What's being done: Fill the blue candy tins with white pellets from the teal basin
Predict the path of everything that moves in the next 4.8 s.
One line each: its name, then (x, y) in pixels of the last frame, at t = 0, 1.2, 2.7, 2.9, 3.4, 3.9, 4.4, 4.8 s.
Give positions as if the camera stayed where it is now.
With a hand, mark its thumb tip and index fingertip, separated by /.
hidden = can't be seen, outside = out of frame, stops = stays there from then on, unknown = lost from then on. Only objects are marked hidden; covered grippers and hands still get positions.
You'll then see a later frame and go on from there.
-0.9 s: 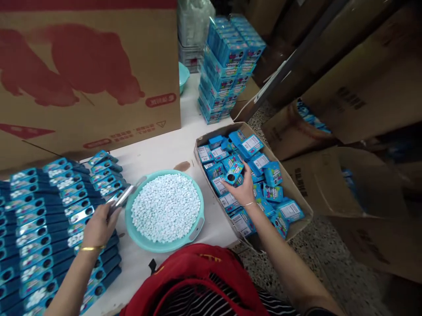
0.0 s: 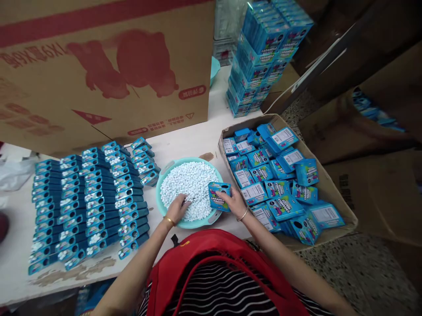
metal scoop: (187, 201) (173, 186) (180, 186) (180, 200) (191, 196) (194, 190) (179, 194) (188, 196)
blue candy tin: (220, 196) (210, 188) (208, 189) (216, 186) (216, 187) (202, 191) (218, 184) (220, 184)
left hand: (189, 201)/(189, 199) (167, 193)/(169, 193) (171, 196)/(172, 195) (177, 203)/(179, 201) (182, 200)/(183, 195) (187, 195)/(188, 197) (175, 197)/(177, 197) (187, 198)/(188, 194)
right hand: (218, 192)/(219, 189) (212, 195)/(211, 185) (212, 195)/(208, 185) (215, 192)/(216, 182) (215, 193)/(216, 183) (210, 197)/(202, 186) (217, 190)/(218, 180) (219, 190)/(221, 180)

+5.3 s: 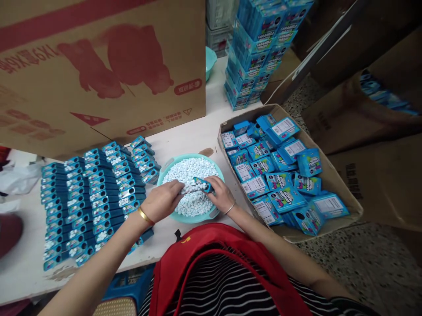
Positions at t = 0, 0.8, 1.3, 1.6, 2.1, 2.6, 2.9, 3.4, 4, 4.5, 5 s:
metal scoop: (192, 188) (188, 187) (132, 178) (137, 183) (170, 202) (187, 203) (187, 202) (188, 200) (195, 192) (175, 186) (188, 192)
blue candy tin: (202, 184) (189, 197) (145, 183) (145, 190) (149, 185) stops
blue candy tin: hidden hidden hidden (254, 174) (237, 185) (238, 223) (248, 226) (222, 196) (208, 188) (210, 184) (206, 180)
left hand: (183, 195)/(184, 192) (181, 202)/(179, 194) (140, 188)/(135, 189) (144, 192)/(139, 191) (164, 207)/(166, 203) (187, 206)/(187, 204) (191, 204)/(192, 200) (191, 200)/(192, 196) (188, 199)/(190, 194) (168, 194)/(170, 193) (189, 194)/(192, 188)
right hand: (209, 191)/(202, 181) (210, 193)/(210, 180) (255, 196)/(243, 179) (250, 183)/(257, 162) (253, 178)/(239, 175) (247, 204)/(231, 203) (253, 221)/(238, 212) (221, 204)/(224, 192) (217, 196)/(212, 186) (214, 192)/(212, 181) (206, 186)/(210, 178)

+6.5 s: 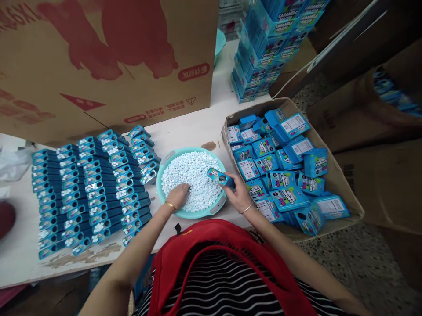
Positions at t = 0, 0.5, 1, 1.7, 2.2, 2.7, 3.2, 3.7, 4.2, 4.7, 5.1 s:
metal scoop: hidden (196, 188) (199, 184) (189, 182) (193, 187) (203, 188) (190, 193) (97, 205) (112, 201) (145, 184) (146, 192)
blue candy tin: (220, 178) (222, 179) (208, 183) (223, 178) (216, 180) (208, 186) (189, 201) (114, 202) (123, 207) (146, 191) (147, 185)
left hand: (186, 192)/(189, 190) (186, 192)/(187, 187) (189, 188)/(190, 190) (190, 185)/(193, 182) (186, 190)/(188, 187) (191, 193)/(192, 196) (182, 205)/(182, 196) (111, 211)/(102, 209) (118, 212)/(114, 209) (146, 196)/(142, 190) (149, 201)/(146, 198)
right hand: (224, 186)/(224, 175) (225, 187)/(226, 177) (217, 190)/(212, 179) (226, 186)/(227, 175) (223, 188)/(221, 178) (215, 193)/(212, 183) (199, 198)/(200, 179) (148, 212)/(145, 213) unknown

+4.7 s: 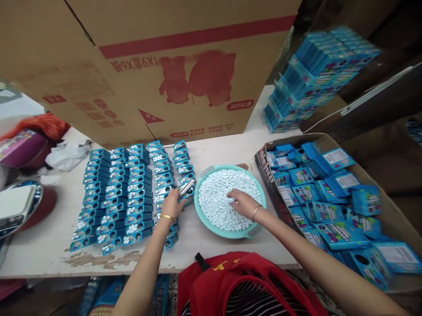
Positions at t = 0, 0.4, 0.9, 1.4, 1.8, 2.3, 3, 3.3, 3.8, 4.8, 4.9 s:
metal scoop: (187, 188) (188, 195) (207, 189) (227, 217) (233, 212) (237, 207) (258, 208) (269, 209) (228, 202) (269, 207) (268, 207)
blue candy tin: hidden hidden hidden (333, 214) (326, 222) (296, 238) (269, 214) (263, 213) (280, 213) (259, 213) (260, 213)
teal basin of white pellets: (230, 201) (229, 200) (239, 199) (245, 203) stops
left hand: (186, 199)/(183, 193) (191, 204)/(187, 201) (212, 199)/(203, 191) (226, 222)/(224, 222) (236, 214)/(235, 209) (240, 209)/(240, 204) (254, 214)/(252, 209) (259, 213)/(257, 212) (226, 207)/(228, 205) (262, 211)/(259, 215) (260, 210)/(257, 213)
right hand: (231, 202)/(226, 199) (250, 177)/(255, 177) (292, 208)/(292, 202) (340, 225)/(331, 208) (341, 220)/(313, 208) (314, 239)/(290, 237) (265, 221)/(271, 200) (259, 220)/(264, 201) (268, 222)/(283, 200) (255, 218)/(261, 199) (255, 218)/(263, 199)

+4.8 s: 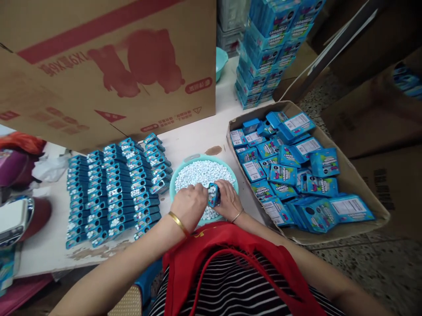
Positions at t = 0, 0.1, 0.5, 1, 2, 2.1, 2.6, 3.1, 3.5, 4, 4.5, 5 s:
metal scoop: (210, 190) (208, 190) (196, 190) (200, 187) (197, 187) (197, 187) (200, 190) (210, 189) (216, 183) (163, 191) (167, 188) (180, 201)
blue candy tin: (214, 195) (214, 195) (223, 193) (221, 193) (224, 192) (224, 193) (218, 193) (213, 194) (211, 193) (164, 196) (162, 184) (162, 184)
blue candy tin: hidden hidden hidden hidden hidden hidden hidden hidden hidden hidden (277, 170) (242, 217)
left hand: (200, 195)/(202, 198) (198, 195)/(200, 197) (192, 194)/(195, 193) (196, 194)/(197, 189) (194, 192)/(198, 188) (200, 191)/(204, 186) (194, 195)/(196, 190) (199, 193)/(205, 188) (214, 197)/(206, 193) (161, 205)/(158, 195) (161, 197)/(163, 190) (173, 205)/(175, 202)
right hand: (211, 200)/(214, 183) (211, 201)/(214, 182) (213, 202)/(225, 181) (212, 202)/(223, 181) (214, 201)/(226, 180) (215, 202)/(227, 181) (212, 200)/(221, 180) (209, 201)/(215, 181) (206, 200)/(212, 180) (269, 179)/(272, 166) (266, 176)/(278, 157) (245, 211)/(235, 196)

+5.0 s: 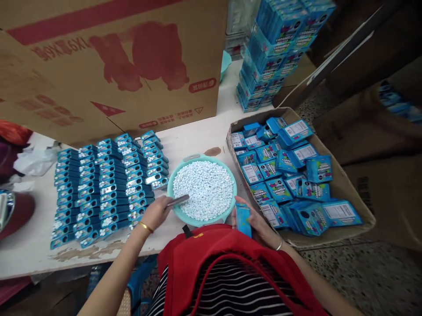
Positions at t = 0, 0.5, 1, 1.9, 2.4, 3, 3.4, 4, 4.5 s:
metal scoop: (178, 201) (203, 191) (204, 188) (204, 189) (204, 190) (211, 188) (193, 192) (202, 189) (213, 188)
blue candy tin: (243, 219) (243, 211) (224, 187) (233, 183) (231, 185) (215, 189) (229, 183) (228, 184) (215, 189)
left hand: (171, 205)/(173, 202) (203, 194)/(205, 191) (196, 195)/(199, 190) unknown
right hand: (248, 213)/(236, 197) (245, 207)/(245, 197) (229, 195)/(225, 183) (234, 190)/(235, 179) (233, 193)/(232, 181) (224, 197)/(216, 185) (231, 190)/(232, 180) (232, 191)/(231, 180) (224, 197)/(216, 185)

